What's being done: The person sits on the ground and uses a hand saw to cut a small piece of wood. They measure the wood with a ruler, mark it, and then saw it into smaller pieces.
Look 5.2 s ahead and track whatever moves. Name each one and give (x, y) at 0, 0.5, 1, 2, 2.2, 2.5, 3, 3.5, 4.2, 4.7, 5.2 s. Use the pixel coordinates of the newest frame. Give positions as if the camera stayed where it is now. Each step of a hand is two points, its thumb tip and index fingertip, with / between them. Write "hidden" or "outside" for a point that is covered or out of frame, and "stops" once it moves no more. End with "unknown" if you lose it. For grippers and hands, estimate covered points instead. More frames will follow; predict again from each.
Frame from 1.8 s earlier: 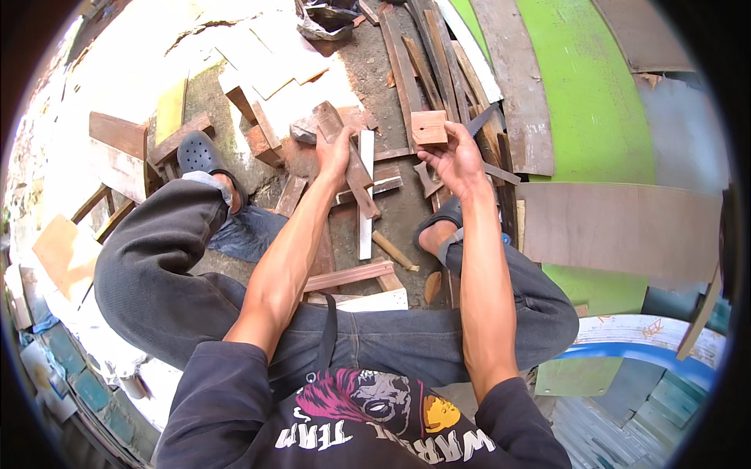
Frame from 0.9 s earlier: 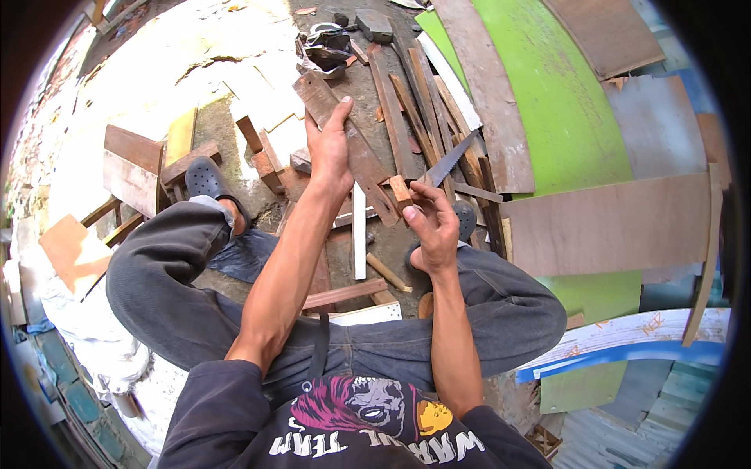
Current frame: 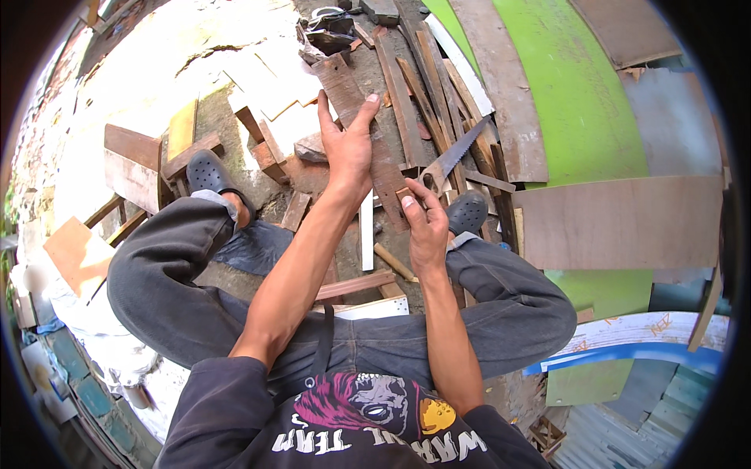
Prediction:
long dark wooden beam: (365, 141) (363, 145) (346, 137) (279, 164) (274, 170) (277, 169) (275, 174) (268, 151) (302, 137) (342, 142) (358, 148)
small square wood block: (404, 195) (400, 198) (386, 188) hidden hidden hidden hidden hidden hidden hidden hidden
left hand: (378, 100)/(329, 94) (373, 105)/(330, 96) (348, 92)/(307, 89) (260, 133)/(254, 149) (257, 139)/(251, 156) (262, 137)/(254, 152) (262, 143)/(255, 156) (262, 117)/(248, 126) (308, 95)/(291, 97) (354, 111)/(340, 108) (316, 121)/(370, 122)
right hand: (403, 198)/(406, 182) (397, 198)/(400, 183) (373, 197)/(388, 170) (313, 186)/(321, 181) (307, 188)/(315, 184) (305, 193)/(315, 188) (305, 194)/(314, 189) (303, 185)/(307, 174) (334, 185)/(332, 164) (359, 193)/(368, 171) (369, 214)/(392, 186)

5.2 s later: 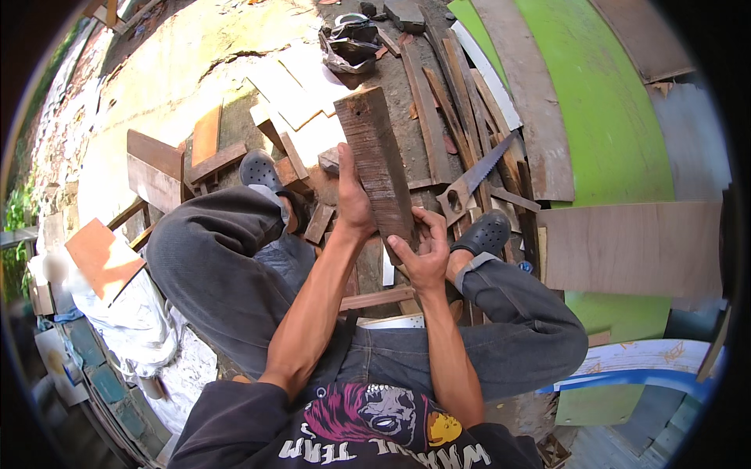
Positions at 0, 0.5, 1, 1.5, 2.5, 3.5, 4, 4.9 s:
long dark wooden beam: (379, 171) (381, 178) (385, 195) (412, 231) (409, 238) (438, 212) stops
small square wood block: hidden hidden (473, 233) (479, 208) (473, 229) (468, 233) (459, 251) (442, 257)
thin metal nail: hidden hidden hidden (471, 171) (463, 196) (501, 174) (495, 200) (481, 208)
left hand: (335, 144)/(391, 145) (350, 134)/(381, 139) (391, 144)/(395, 157) (440, 195)/(426, 201) (428, 196)/(420, 214) (452, 262)/(429, 190) (441, 285)/(433, 182) (424, 305)/(430, 180)
right hand: (389, 238)/(413, 209) (392, 247)/(400, 214) (472, 242)/(467, 215) (472, 229)/(470, 193) (483, 231)/(466, 212) (486, 227)/(489, 192) (485, 234)/(492, 213) (488, 242)/(483, 221)

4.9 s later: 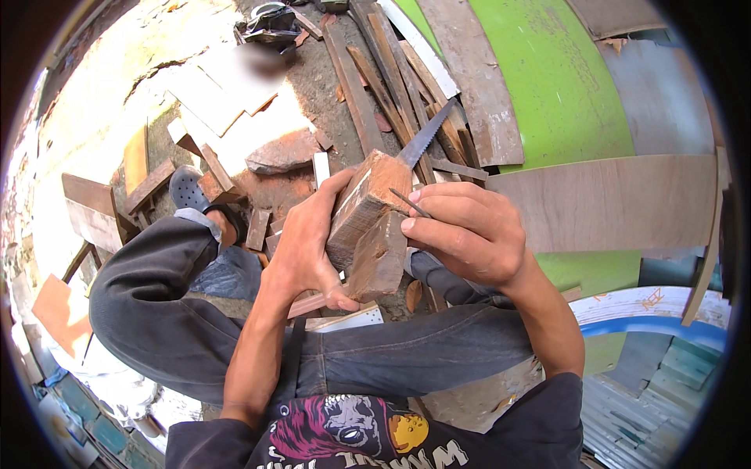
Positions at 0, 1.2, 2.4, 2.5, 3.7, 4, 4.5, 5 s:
long dark wooden beam: (367, 205) (317, 186) (297, 193) (295, 195) (297, 174) stops
small square wood block: (380, 254) (361, 183) hidden hidden (326, 159) stops
white-faced straight wood strip: (322, 172) (322, 172) (322, 172) (322, 172) (288, 188) stops
left hand: (366, 314)/(353, 173) (332, 209)/(310, 163) (280, 161)/(283, 173) (282, 161)/(283, 173) (281, 151)/(276, 150) (281, 152)/(274, 149) (278, 153)/(275, 154) (278, 152)/(277, 155)
right hand: (423, 239)/(412, 220) (359, 194)/(362, 157) (354, 229)/(353, 225) (354, 229)/(354, 225) (284, 219)/(302, 200) (284, 224)/(303, 203) stops

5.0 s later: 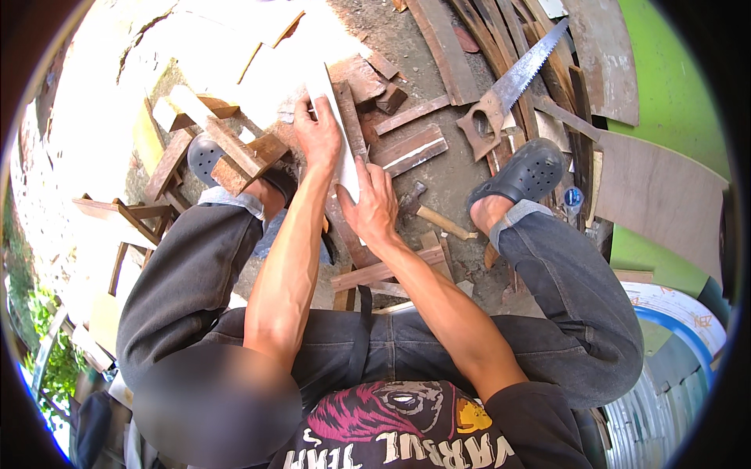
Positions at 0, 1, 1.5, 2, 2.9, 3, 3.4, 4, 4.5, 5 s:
white-faced straight wood strip: (344, 150) (347, 162) (347, 162) (346, 158) (345, 163) (345, 164) (346, 157) (346, 168) stops
right hand: (341, 190)/(361, 158) (344, 100)/(349, 93) (338, 101)/(344, 107) (347, 113)/(353, 120) (352, 138)/(357, 140) (352, 139)/(358, 140) (365, 134)/(366, 130) (360, 125)/(365, 124) (358, 123)/(364, 126) (368, 117)/(373, 121)

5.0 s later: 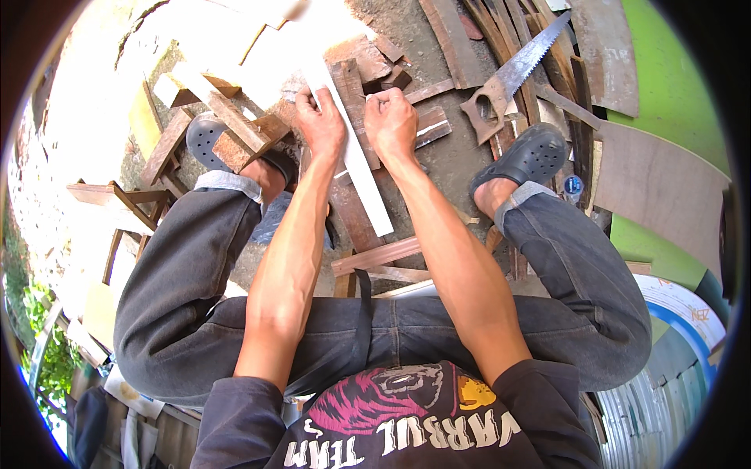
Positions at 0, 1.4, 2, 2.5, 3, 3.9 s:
long dark wooden beam: (356, 108) (387, 129) (408, 225) (394, 357) (358, 447) (266, 360)
white-faced straight wood strip: (353, 150) (447, 187) (432, 190) (415, 187) (409, 206) (401, 209)
left hand: (321, 86)/(321, 89) (385, 116)/(377, 70) (344, 193)/(424, 132) (339, 360)/(255, 247) (328, 375)/(234, 436) (205, 335)/(191, 266)
right hand: (374, 97)/(378, 102) (443, 148)/(451, 152) (412, 147)/(424, 148) (401, 156)/(424, 145) (402, 157)/(424, 139) (381, 138)/(401, 127)

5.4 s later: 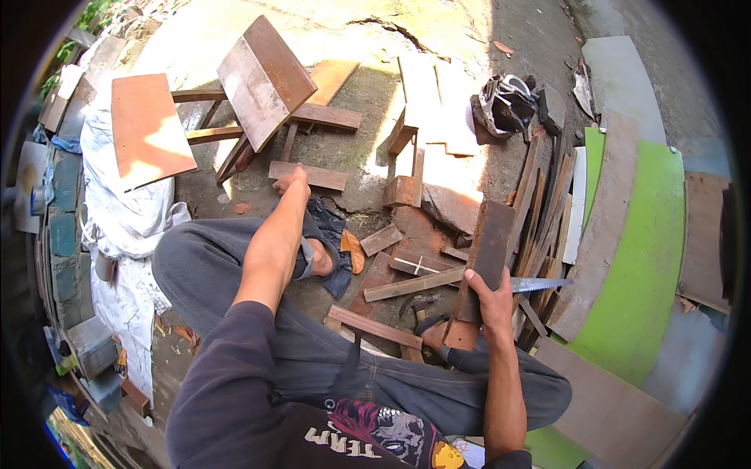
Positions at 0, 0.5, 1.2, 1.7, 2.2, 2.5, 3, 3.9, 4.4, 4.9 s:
long dark wooden beam: (482, 272) (483, 263) (493, 262) (532, 295) (507, 285) (499, 303) (504, 303) (507, 301) stops
H-shaped wooden frame: (305, 145) (308, 139) (306, 167) (357, 255) (485, 389) (511, 401) (539, 402) (531, 393) stops
left hand: (299, 161)/(276, 187) (296, 160)/(277, 180) (300, 159)/(271, 164) (360, 226)/(302, 180) (449, 338)/(435, 262) (456, 347)/(443, 268) (477, 353)/(461, 267) (474, 347)/(457, 256) (473, 343)/(455, 251) (471, 341)/(449, 251)
right hand: (469, 270)/(481, 260) (478, 271)/(488, 245) (499, 289)/(493, 229) (509, 338)/(545, 253) (499, 323)/(537, 274) (496, 333)/(528, 289) (505, 324)/(528, 286) (508, 322)/(529, 289) (503, 323)/(528, 284) (505, 318)/(528, 283)

